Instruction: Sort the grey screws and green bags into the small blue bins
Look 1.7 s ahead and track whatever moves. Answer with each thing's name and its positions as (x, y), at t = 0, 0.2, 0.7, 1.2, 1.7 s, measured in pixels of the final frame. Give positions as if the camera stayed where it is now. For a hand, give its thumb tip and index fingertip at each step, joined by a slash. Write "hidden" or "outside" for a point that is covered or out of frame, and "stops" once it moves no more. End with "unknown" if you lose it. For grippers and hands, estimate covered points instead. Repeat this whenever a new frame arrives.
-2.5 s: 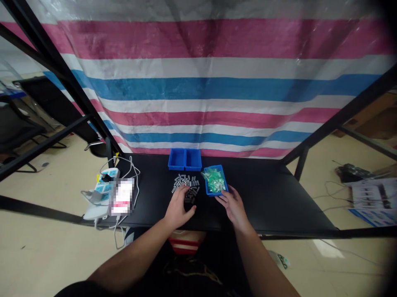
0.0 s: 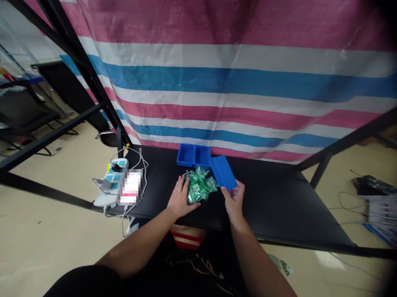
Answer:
small blue bin: (224, 173) (232, 170) (222, 160) (218, 158) (218, 159)
right hand: (222, 187)/(233, 180) (240, 177)/(245, 179) (224, 168)/(232, 163) (220, 169)/(222, 162) (229, 183)/(238, 175)

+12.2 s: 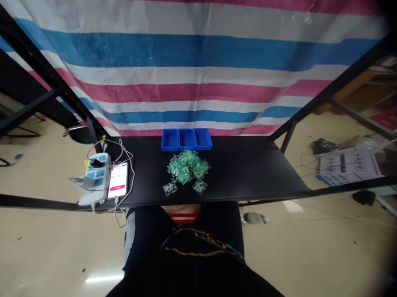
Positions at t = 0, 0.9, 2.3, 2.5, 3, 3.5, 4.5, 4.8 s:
small green bag: (200, 186) (197, 186) (202, 136) (202, 136) (202, 136) hidden hidden hidden
small green bag: (170, 188) (170, 188) (166, 186) (166, 174) (199, 146) (204, 135) (204, 135) hidden
small green bag: hidden hidden hidden hidden hidden (201, 162) (202, 141) (202, 141)

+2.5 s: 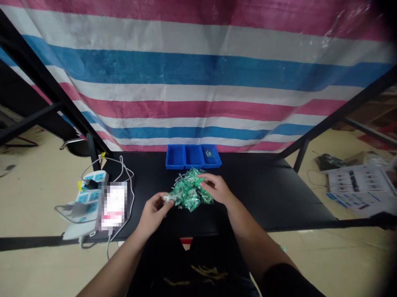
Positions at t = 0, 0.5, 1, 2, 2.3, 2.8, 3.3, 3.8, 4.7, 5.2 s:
small green bag: (170, 198) (208, 165) (211, 151) (211, 151) hidden hidden hidden hidden hidden hidden
small green bag: hidden hidden (210, 183) (210, 159) (210, 159) hidden hidden hidden hidden hidden
small green bag: hidden hidden hidden hidden (203, 179) (215, 158) (213, 155) hidden hidden hidden
small green bag: hidden hidden hidden hidden hidden (197, 176) (196, 176) (211, 160) (212, 156) (212, 156)
left hand: (174, 201)/(171, 196) (192, 179)/(188, 175) (177, 186)/(177, 186) stops
right hand: (201, 182)/(197, 177) (219, 163)/(218, 165) (209, 179)/(208, 177) (214, 163)/(220, 163) (208, 177)/(208, 175) (221, 159)/(219, 160) (203, 177)/(204, 175) (216, 163)/(216, 162) (203, 176)/(204, 175) (212, 167)/(216, 164)

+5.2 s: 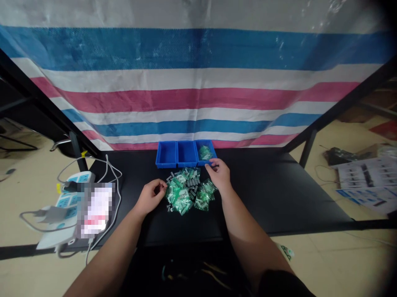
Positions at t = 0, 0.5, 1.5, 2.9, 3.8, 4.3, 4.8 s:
right hand: (205, 164)/(210, 161) (199, 172)/(200, 167) (201, 164)/(202, 160) (201, 162)/(202, 156) (205, 160)/(208, 154) (195, 167)/(194, 161) (183, 177)/(182, 178)

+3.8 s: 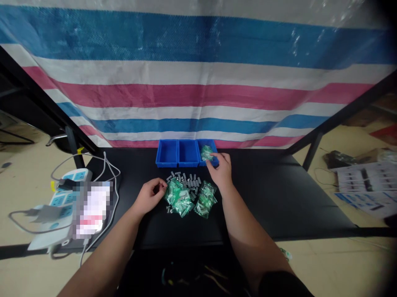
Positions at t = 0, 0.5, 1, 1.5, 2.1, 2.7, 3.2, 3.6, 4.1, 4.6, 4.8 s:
small green bag: hidden hidden (177, 179) (205, 152) (204, 150) (204, 150) hidden hidden hidden hidden hidden
small green bag: hidden hidden hidden hidden hidden (191, 176) (207, 153) (207, 151) (207, 151) hidden hidden
small green bag: hidden hidden hidden hidden hidden hidden (207, 196) (207, 196) (206, 194) (209, 160) (209, 153)
right hand: (208, 160)/(211, 154) (197, 167)/(196, 161) (184, 178)/(183, 178) (209, 155)/(211, 150) (201, 166)/(200, 159) (197, 176)/(198, 169) (208, 155)/(207, 155) (211, 160)/(210, 159) (209, 196)/(209, 186) (215, 161)/(213, 160) (217, 153)/(217, 152)

